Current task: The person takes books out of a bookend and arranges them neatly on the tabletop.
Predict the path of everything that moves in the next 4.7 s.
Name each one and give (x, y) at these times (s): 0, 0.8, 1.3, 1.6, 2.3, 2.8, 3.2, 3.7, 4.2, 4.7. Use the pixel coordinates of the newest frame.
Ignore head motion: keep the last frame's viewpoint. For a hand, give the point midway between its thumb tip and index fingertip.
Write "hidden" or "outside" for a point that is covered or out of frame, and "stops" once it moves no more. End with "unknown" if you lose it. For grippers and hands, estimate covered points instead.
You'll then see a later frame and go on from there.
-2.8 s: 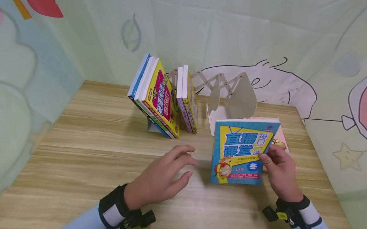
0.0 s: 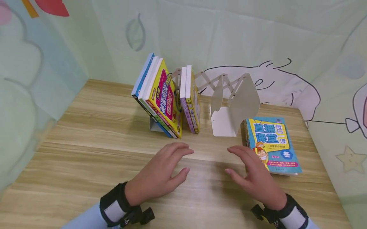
yellow Diary of a Wimpy Kid book: (193, 99) (193, 99) (193, 99) (195, 88) (196, 102) (197, 104) (197, 113) (194, 125) (206, 143) (214, 156)
left hand: (184, 160) (185, 151) (191, 108) (191, 108) (188, 117) (189, 120) (189, 120) (177, 124) (179, 143) (183, 157)
right hand: (220, 158) (205, 163) (205, 164) (206, 166) (207, 166) (205, 167) (207, 167) (210, 163) (218, 151) (217, 160)

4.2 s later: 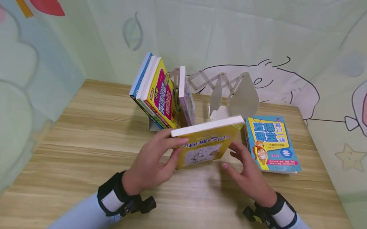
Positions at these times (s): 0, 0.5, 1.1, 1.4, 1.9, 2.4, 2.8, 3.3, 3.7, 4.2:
yellow Diary of a Wimpy Kid book: (205, 144) (213, 157) (234, 146) (261, 131) (297, 125) (281, 137) (274, 142) (271, 143) stops
left hand: (178, 144) (182, 158) (184, 157) (184, 156) (187, 157) (185, 159) (184, 159) (184, 160) (183, 159) (183, 157)
right hand: (217, 151) (217, 160) (236, 153) (262, 144) (300, 135) (291, 143) (285, 145) (283, 146) (281, 144) (252, 146)

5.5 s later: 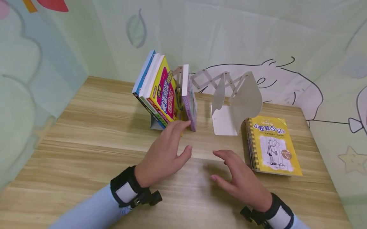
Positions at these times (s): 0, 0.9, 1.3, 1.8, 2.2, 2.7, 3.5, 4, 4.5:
purple and white book with whale picture: (189, 99) (191, 97) (191, 98) (197, 104) (200, 122) (208, 159) (215, 162) (237, 152) (278, 139)
left hand: (184, 134) (188, 97) (185, 97) (187, 104) (184, 120) (184, 150) (190, 151) (185, 143) (188, 149)
right hand: (205, 163) (207, 165) (207, 164) (209, 164) (214, 160) (217, 154) (226, 161) (247, 151) (284, 140)

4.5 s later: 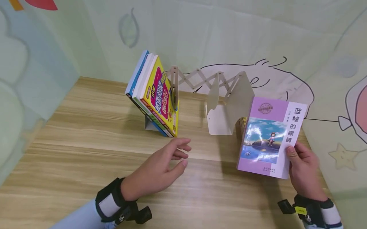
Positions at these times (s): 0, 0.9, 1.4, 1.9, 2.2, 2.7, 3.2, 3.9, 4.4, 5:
left hand: (183, 150) (180, 152) (180, 154) (181, 155) (181, 155) (179, 154) (179, 155) (154, 115) (153, 115) (148, 109)
right hand: (277, 139) (279, 140) (277, 138) (276, 141) (269, 140) (228, 150) (199, 163) stops

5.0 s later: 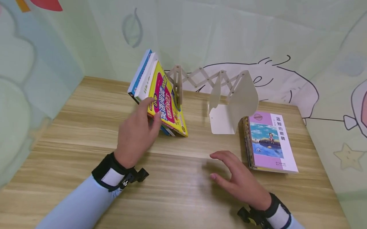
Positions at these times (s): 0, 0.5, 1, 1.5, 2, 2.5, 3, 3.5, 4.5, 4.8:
yellow and magenta English reading workbook: (165, 101) (163, 106) (169, 132) (192, 170) (196, 168) stops
left hand: (151, 108) (153, 118) (150, 132) (166, 148) (173, 140) (172, 140) (171, 141) (171, 142) (165, 131) (140, 100)
right hand: (203, 164) (203, 164) (205, 162) (210, 154) (212, 161) (212, 162) (213, 158) (213, 160) (201, 159) (201, 161)

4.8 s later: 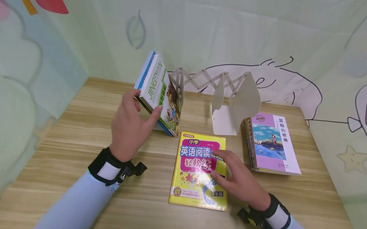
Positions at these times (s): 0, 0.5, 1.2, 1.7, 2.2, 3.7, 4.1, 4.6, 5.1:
white and green JINGDIAN storybook: (162, 95) (163, 98) (163, 106) (167, 126) (198, 162) (201, 167) stops
left hand: (144, 101) (141, 100) (138, 103) (141, 121) (156, 151) (166, 134) (167, 135) (171, 140) (179, 148)
right hand: (203, 162) (204, 163) (205, 165) (205, 165) (209, 161) (214, 168) (215, 169) (215, 164) (210, 160)

